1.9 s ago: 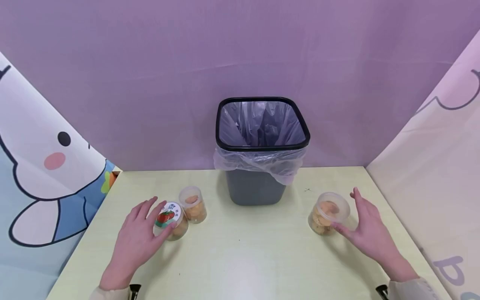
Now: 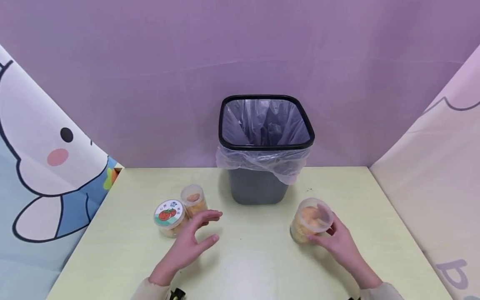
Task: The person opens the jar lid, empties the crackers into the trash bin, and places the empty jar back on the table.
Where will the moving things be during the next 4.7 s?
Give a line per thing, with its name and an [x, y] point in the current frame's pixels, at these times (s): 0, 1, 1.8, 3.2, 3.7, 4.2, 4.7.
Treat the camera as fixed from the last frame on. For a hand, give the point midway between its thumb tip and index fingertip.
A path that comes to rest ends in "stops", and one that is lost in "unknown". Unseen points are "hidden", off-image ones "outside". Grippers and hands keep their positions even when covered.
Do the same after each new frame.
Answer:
clear plastic cracker jar: [310, 223] [267, 244] [256, 246] stops
translucent round jar lid: [315, 214] [268, 235] [257, 240] stops
left hand: [218, 225] [246, 232] [254, 240] stops
right hand: [312, 221] [266, 242] [255, 246] stops

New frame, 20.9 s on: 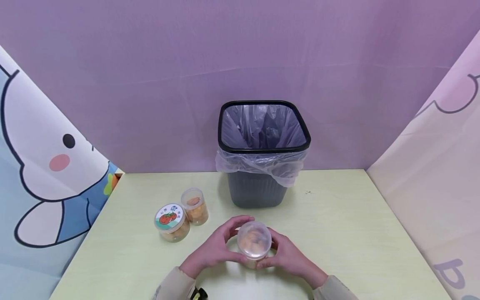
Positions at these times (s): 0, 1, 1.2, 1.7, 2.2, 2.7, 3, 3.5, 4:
translucent round jar lid: [254, 239] [254, 239] [254, 239] [254, 239] [254, 239] [253, 238] [250, 234] [236, 222] [225, 213]
left hand: [248, 238] [251, 239] [251, 238] [250, 239] [250, 240] [250, 239] [247, 235] [232, 222] [221, 213]

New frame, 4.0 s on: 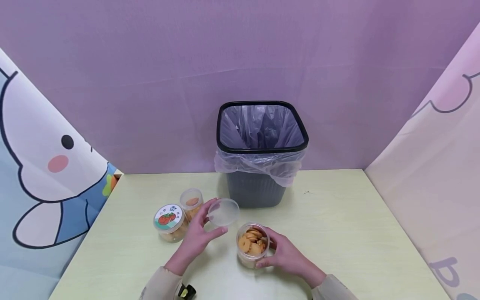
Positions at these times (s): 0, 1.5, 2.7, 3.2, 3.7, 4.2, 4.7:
translucent round jar lid: [223, 212] [231, 221] stops
left hand: [220, 213] [228, 220] [229, 211] [222, 188] [222, 160] [232, 150] [229, 139]

